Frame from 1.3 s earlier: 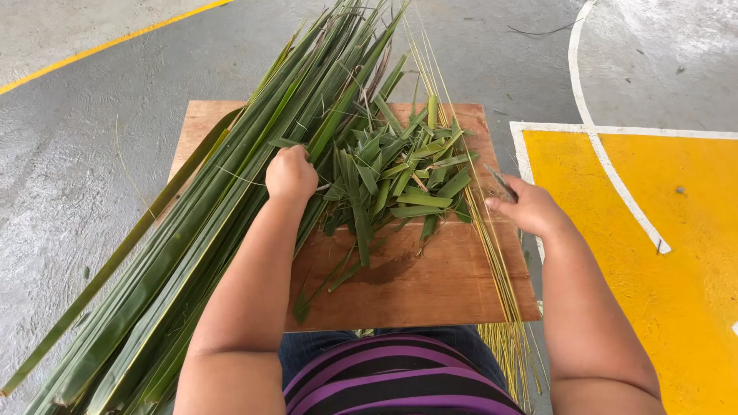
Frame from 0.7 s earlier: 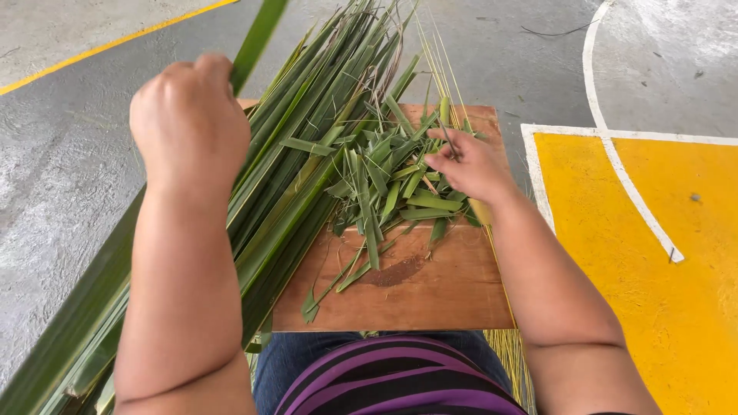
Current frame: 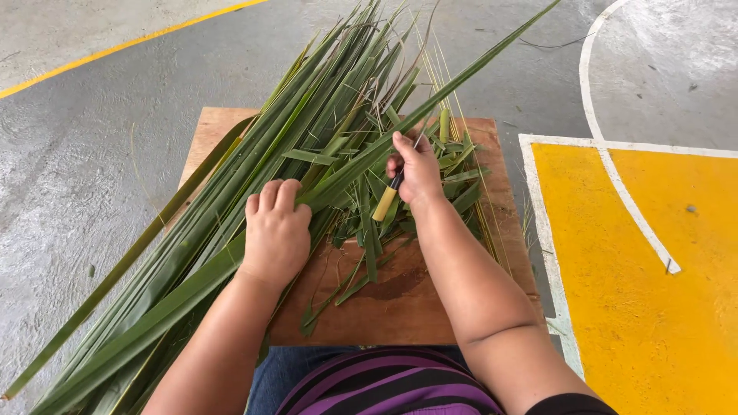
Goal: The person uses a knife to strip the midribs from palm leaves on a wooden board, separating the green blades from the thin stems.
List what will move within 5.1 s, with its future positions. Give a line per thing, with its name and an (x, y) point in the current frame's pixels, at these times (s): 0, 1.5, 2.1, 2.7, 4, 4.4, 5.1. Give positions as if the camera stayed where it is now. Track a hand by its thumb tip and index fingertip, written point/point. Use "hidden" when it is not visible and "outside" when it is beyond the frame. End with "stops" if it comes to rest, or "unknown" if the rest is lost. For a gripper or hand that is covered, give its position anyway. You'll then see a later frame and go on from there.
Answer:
knife with yellow and black handle: (399, 176) (378, 186) (361, 207) (406, 180) (367, 211) (359, 186) (455, 124)
long green palm leaf: (288, 213) (265, 248) (240, 282) (230, 287) (229, 290) (235, 300) (231, 303)
left hand: (301, 216)/(302, 214) (343, 174)/(343, 166) (337, 177)/(344, 180) (354, 188)/(358, 199) (338, 189)/(343, 185) (344, 187)/(347, 183) (343, 184)/(347, 181)
right hand: (396, 134)/(402, 138) (355, 170)/(359, 171) (346, 197)/(338, 178) (392, 159)/(393, 126) (352, 204)/(346, 178) (355, 191)/(359, 168) (447, 130)/(459, 99)

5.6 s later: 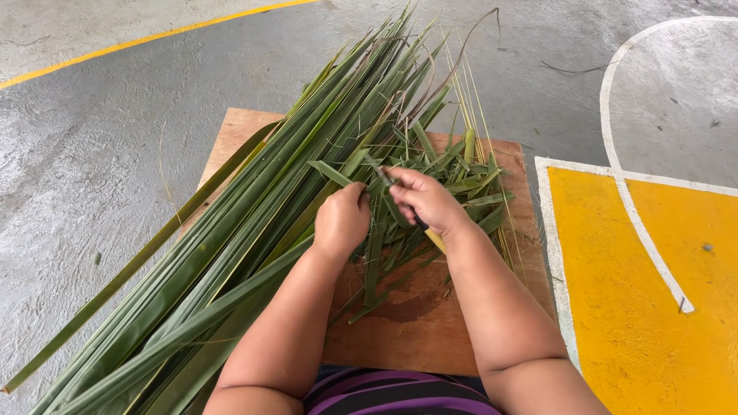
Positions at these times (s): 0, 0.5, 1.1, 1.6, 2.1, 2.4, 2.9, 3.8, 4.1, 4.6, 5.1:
knife with yellow and black handle: (408, 207) (430, 191) (445, 181) (382, 207) (381, 183) (399, 163) (437, 172) (393, 178) (437, 182) (420, 211) (402, 213)
long green palm leaf: (242, 290) (248, 282) (254, 278) (253, 298) (241, 304) (241, 301) (243, 299) (250, 305) stops
left hand: (365, 192)/(365, 184) (360, 200)/(350, 195) (369, 195)/(363, 200) (354, 176)/(350, 193) (357, 178)/(365, 194) (365, 181)/(369, 196) (361, 188)/(361, 195) (360, 187)/(359, 187) (364, 187)/(361, 187) (366, 187)/(366, 189) (353, 186)/(352, 183)
right hand: (391, 190)/(379, 171) (425, 159)/(420, 141) (445, 149)/(442, 134) (369, 196)/(369, 175) (378, 189)/(377, 160) (396, 175)/(400, 148) (431, 162)/(437, 133) (388, 184)/(395, 182) (425, 165)/(430, 166) (403, 178)/(395, 163) (388, 183)/(392, 150)

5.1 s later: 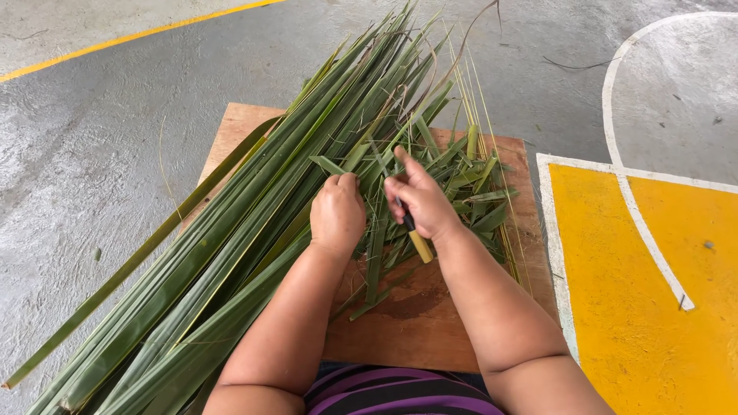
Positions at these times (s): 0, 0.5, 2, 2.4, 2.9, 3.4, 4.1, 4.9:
knife with yellow and black handle: (404, 211) (379, 207) (463, 184) (426, 195) (389, 219) (373, 194) (400, 169) (420, 192)
left hand: (355, 184)/(354, 180) (351, 179)/(352, 176) (367, 190)/(364, 195) (363, 203)/(361, 200) (355, 182)/(353, 183) (349, 177)/(354, 178) (371, 189)/(373, 198) (363, 185)/(360, 180)
right hand: (390, 181)/(394, 148) (369, 200)/(363, 175) (462, 144)/(467, 119) (415, 166)/(407, 156) (369, 196)/(367, 169) (367, 200)/(361, 170) (396, 176)/(397, 150) (411, 181)/(406, 151)

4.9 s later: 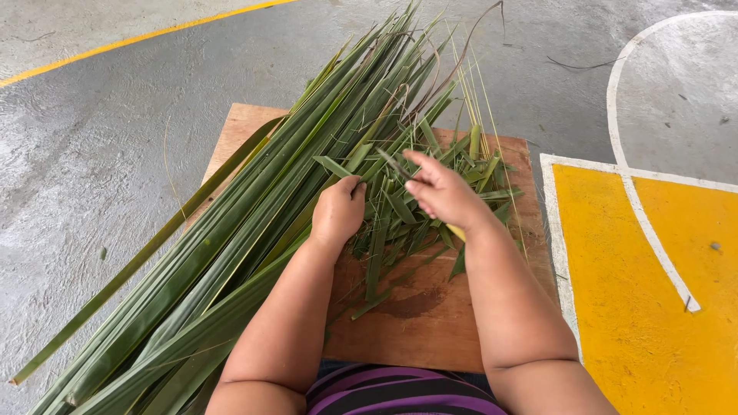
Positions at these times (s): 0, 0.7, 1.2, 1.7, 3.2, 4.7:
knife with yellow and black handle: (421, 193) (394, 222) (414, 197) (466, 180) (375, 202) (414, 213)
long green palm leaf: (248, 295) (258, 291) (263, 287) (262, 288) (255, 293) (268, 265)
left hand: (364, 185)/(361, 180) (360, 190)/(358, 194) (370, 188)/(368, 190) (368, 187)/(366, 187) (347, 175)/(349, 176) (358, 185)/(355, 188)
right hand: (412, 181)/(408, 151) (372, 197)/(366, 193) (401, 175)/(396, 173) (467, 145)/(460, 140) (364, 206)/(356, 177) (395, 195)/(386, 173)

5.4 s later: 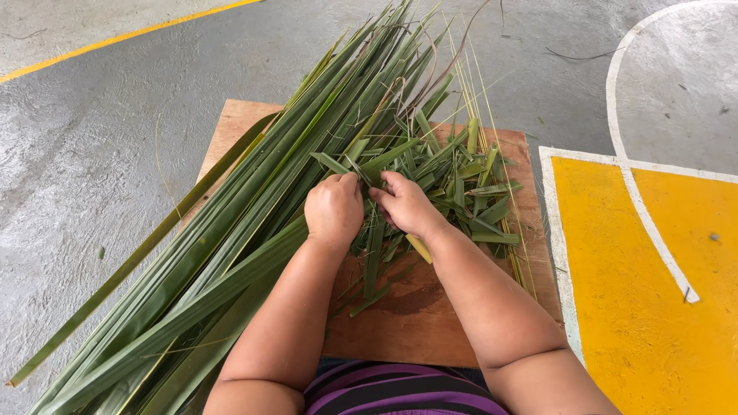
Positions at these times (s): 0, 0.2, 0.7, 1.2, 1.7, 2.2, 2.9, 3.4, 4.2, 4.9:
knife with yellow and black handle: (389, 211) (401, 218) (399, 215) (390, 213) (382, 190) (459, 179) (454, 178) (381, 209) (398, 158) (397, 211)
long green palm leaf: (271, 254) (271, 246) (273, 245) (276, 233) (278, 234) (279, 238) (278, 241) (280, 249) stops
right hand: (371, 190)/(369, 181) (378, 193)/(370, 190) (377, 188)/(379, 195) (368, 196)/(368, 191) (373, 190)/(383, 186) (449, 155)/(445, 156) (458, 137)/(451, 126) (367, 189)/(368, 185) (392, 167)/(394, 141) (382, 203)/(379, 200)

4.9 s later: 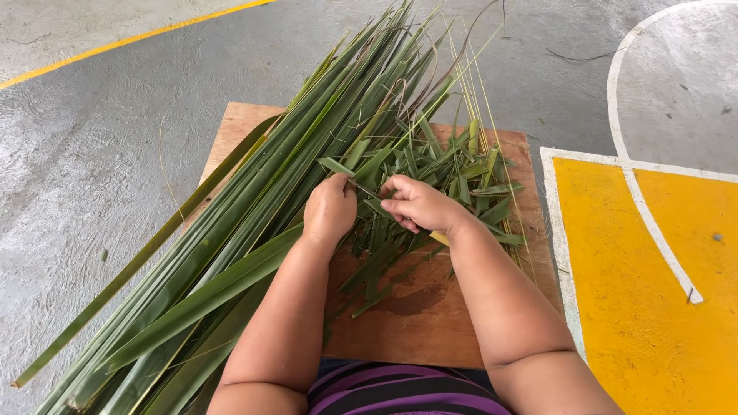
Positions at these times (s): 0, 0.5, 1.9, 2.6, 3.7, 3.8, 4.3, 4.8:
knife with yellow and black handle: (398, 211) (394, 217) (399, 222) (442, 184) (391, 210) (387, 208) (388, 171) (456, 162)
long green palm leaf: (283, 251) (290, 252) (290, 231) (291, 235) stops
right hand: (383, 203)/(380, 200) (373, 193)/(384, 191) (374, 188)/(380, 194) (432, 159)/(438, 160) (376, 186)/(370, 176) (372, 188)/(368, 181) (385, 180)/(384, 163) (448, 145)/(456, 124)

